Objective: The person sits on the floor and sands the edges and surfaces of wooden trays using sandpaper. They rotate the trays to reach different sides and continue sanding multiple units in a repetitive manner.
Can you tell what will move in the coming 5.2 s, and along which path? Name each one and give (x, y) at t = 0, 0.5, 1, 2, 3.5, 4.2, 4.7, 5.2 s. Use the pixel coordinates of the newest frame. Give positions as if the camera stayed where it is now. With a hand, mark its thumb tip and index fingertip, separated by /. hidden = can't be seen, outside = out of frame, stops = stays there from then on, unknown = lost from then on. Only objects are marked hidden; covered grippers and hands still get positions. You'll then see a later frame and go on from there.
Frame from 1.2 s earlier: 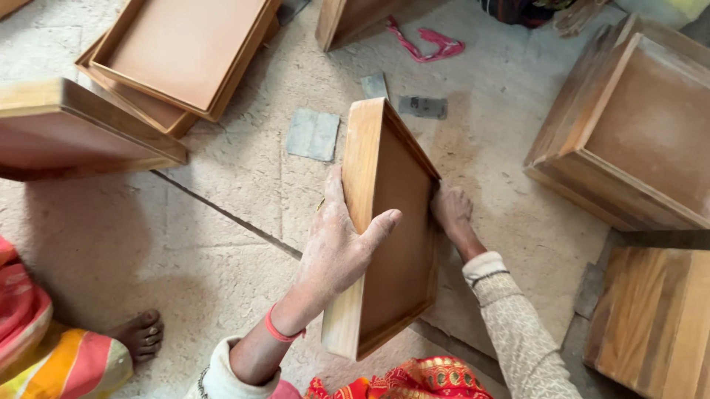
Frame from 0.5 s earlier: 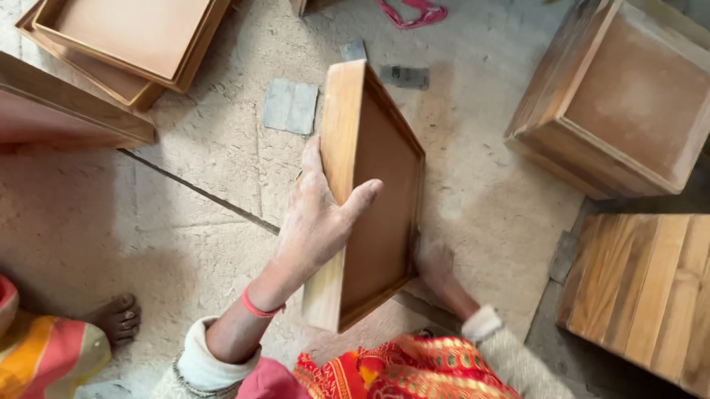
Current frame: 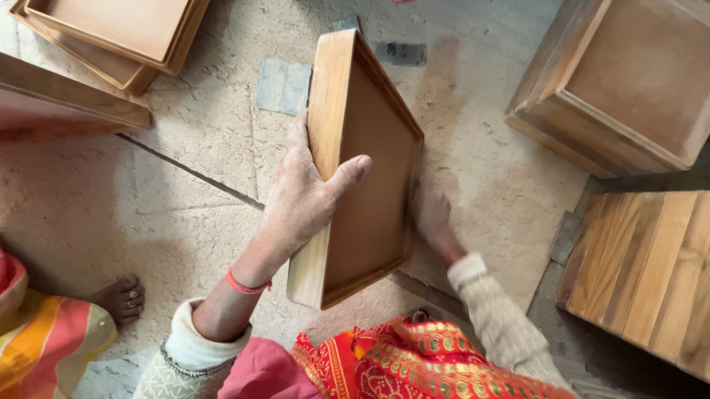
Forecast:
wooden tray with brown base: (362, 172) (361, 171) (360, 168) (350, 180) (354, 177) (350, 175) (316, 179) (301, 131)
small grey sandpaper piece: hidden hidden hidden (423, 194) (423, 218) (419, 217) (409, 223) (413, 222)
left hand: (364, 163)/(310, 105) (362, 163)/(308, 104) (362, 160)/(303, 103) (342, 167)/(296, 117) (349, 165)/(303, 112) (309, 154)/(295, 121) (312, 277)/(314, 254) (288, 175)/(287, 166)
right hand: (418, 177)/(422, 168) (418, 177)/(421, 170) (420, 189)/(422, 180) (428, 148)/(432, 148) (421, 215)/(424, 208) (417, 212)/(422, 209) (409, 212)/(416, 209) (421, 202)/(417, 205)

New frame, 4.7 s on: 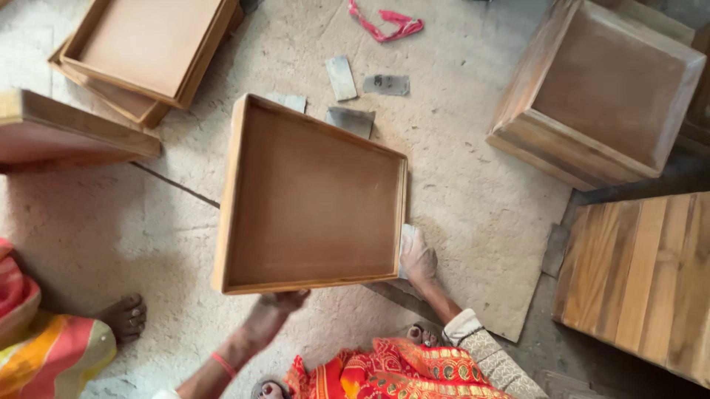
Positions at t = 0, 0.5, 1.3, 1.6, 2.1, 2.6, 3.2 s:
wooden tray with brown base: (313, 202) (296, 155) (335, 220) (338, 222) (344, 220) (348, 228) (345, 229)
small grey sandpaper piece: (406, 244) (408, 241) (402, 287) (398, 271) (398, 264) (384, 153) (389, 152)
left hand: (309, 295)/(312, 274) (285, 194)/(284, 187) (320, 189)/(293, 184) (328, 190)/(303, 185) (336, 185)/(314, 181) (339, 195)/(318, 188) (334, 201)/(317, 196)
right hand: (405, 233)/(412, 230) (415, 221)/(411, 225) (398, 267)/(403, 267) (397, 261)/(400, 263) (395, 246)/(395, 239) (382, 148)/(386, 155) (387, 153)/(390, 161)

